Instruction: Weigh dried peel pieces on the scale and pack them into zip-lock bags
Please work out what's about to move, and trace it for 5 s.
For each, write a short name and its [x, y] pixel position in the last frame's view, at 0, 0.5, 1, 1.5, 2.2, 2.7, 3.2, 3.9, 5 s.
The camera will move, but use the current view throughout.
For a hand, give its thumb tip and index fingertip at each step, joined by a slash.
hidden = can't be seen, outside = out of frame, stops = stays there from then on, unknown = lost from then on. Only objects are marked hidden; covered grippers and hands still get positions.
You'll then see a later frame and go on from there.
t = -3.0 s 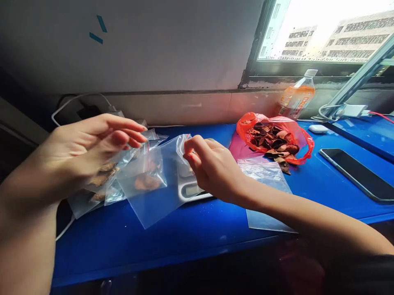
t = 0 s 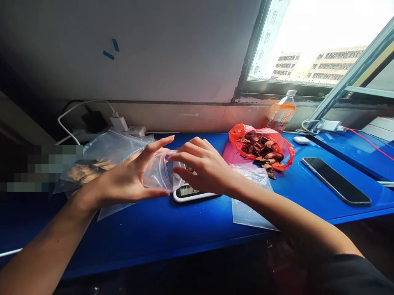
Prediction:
clear zip-lock bag: [151, 177] [146, 171] [143, 173] [142, 176] [144, 173] [146, 173] [153, 177] [176, 174] [185, 187]
handful of dried peel pieces: [190, 161] [192, 158] [193, 155] [167, 132] [144, 181] [146, 179] [150, 187] [174, 190] [190, 204]
small pale peel piece: [148, 191] [110, 209] [107, 209] [123, 212] [133, 215] [134, 214] [136, 216] [187, 211] hidden
left hand: [170, 193]/[172, 138] [167, 183]/[162, 130] [167, 180]/[161, 130] [170, 169]/[145, 120] [165, 160]/[145, 122] [161, 158]/[143, 122] [169, 167]/[156, 131] [169, 158]/[157, 134] [169, 153]/[166, 156]
right hand: [181, 161]/[176, 160] [184, 169]/[184, 154] [186, 158]/[188, 158] [150, 133]/[161, 137] [118, 116]/[141, 127] [121, 94]/[145, 118] [197, 159]/[194, 162] [198, 159]/[200, 163] [212, 161]/[207, 146]

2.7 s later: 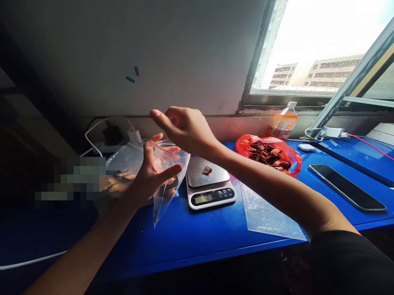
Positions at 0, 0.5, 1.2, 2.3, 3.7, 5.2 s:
clear zip-lock bag: [167, 180] [176, 183] [202, 181] [218, 194] [225, 223] hidden
handful of dried peel pieces: [169, 185] [173, 192] [197, 195] [211, 209] [220, 234] hidden
small pale peel piece: [156, 219] [157, 221] [204, 217] hidden hidden hidden
left hand: [181, 166]/[163, 135] [188, 174]/[173, 142] [188, 166]/[175, 145] [186, 162]/[182, 165] [195, 174]/[197, 178] unknown
right hand: [153, 113]/[168, 132] [209, 167]/[206, 170] [213, 167]/[215, 171] [226, 169]/[220, 155] [210, 176]/[205, 170] [270, 138]/[263, 141]

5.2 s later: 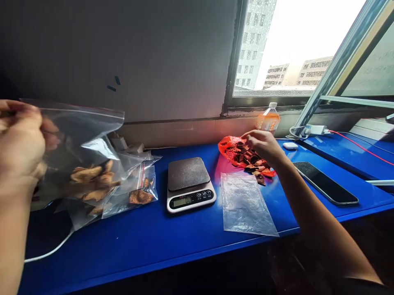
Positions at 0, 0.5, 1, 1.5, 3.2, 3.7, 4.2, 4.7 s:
clear zip-lock bag: hidden [79, 174] [90, 182] stops
handful of dried peel pieces: hidden [75, 189] [88, 184] stops
curled tan peel piece: hidden hidden hidden [245, 146] [187, 176] stops

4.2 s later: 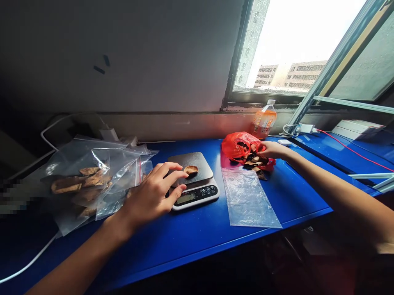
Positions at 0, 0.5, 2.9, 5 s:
left hand: [184, 185]/[187, 180] [182, 181]/[185, 176] [179, 181]/[181, 174] [183, 187]/[185, 181]

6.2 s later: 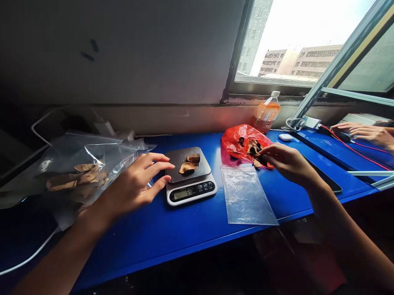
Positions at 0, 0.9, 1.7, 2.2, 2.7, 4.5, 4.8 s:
red plastic bag of dried peel: [246, 146] [246, 146] [249, 142] [250, 139] [248, 138] [245, 140] [245, 140]
small tan peel piece: [257, 155] [184, 160] stops
left hand: [169, 177]/[172, 171] [163, 172]/[170, 168] [234, 139]/[237, 137] [246, 131]/[242, 132] [236, 129]/[236, 131] [161, 158]/[167, 156] [164, 158]/[169, 158]
right hand: [259, 158]/[257, 159] [250, 137]/[247, 141] [257, 163]/[258, 163] [245, 149]/[245, 147] unknown

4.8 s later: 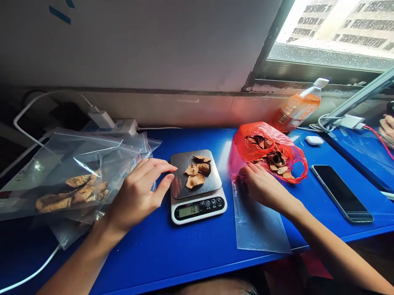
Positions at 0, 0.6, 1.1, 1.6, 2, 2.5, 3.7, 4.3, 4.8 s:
clear zip-lock bag: [260, 215] [184, 181] [122, 206] [146, 203] [135, 188] [157, 191] [151, 190] [154, 192] [155, 193]
left hand: [168, 174]/[174, 173] [139, 173]/[151, 167] [158, 215]/[149, 206] [172, 187]/[163, 182] [167, 184]/[162, 169] [172, 182]/[175, 165] [176, 199]/[164, 168] [176, 200]/[169, 174] [175, 202]/[169, 177]
right hand: [250, 181]/[242, 179] [242, 170]/[243, 164] [163, 197]/[160, 188] [168, 196]/[166, 189] [171, 194]/[158, 188] [172, 198]/[168, 167] [198, 189]/[192, 186] [211, 172]/[204, 171] [193, 180]/[189, 172]

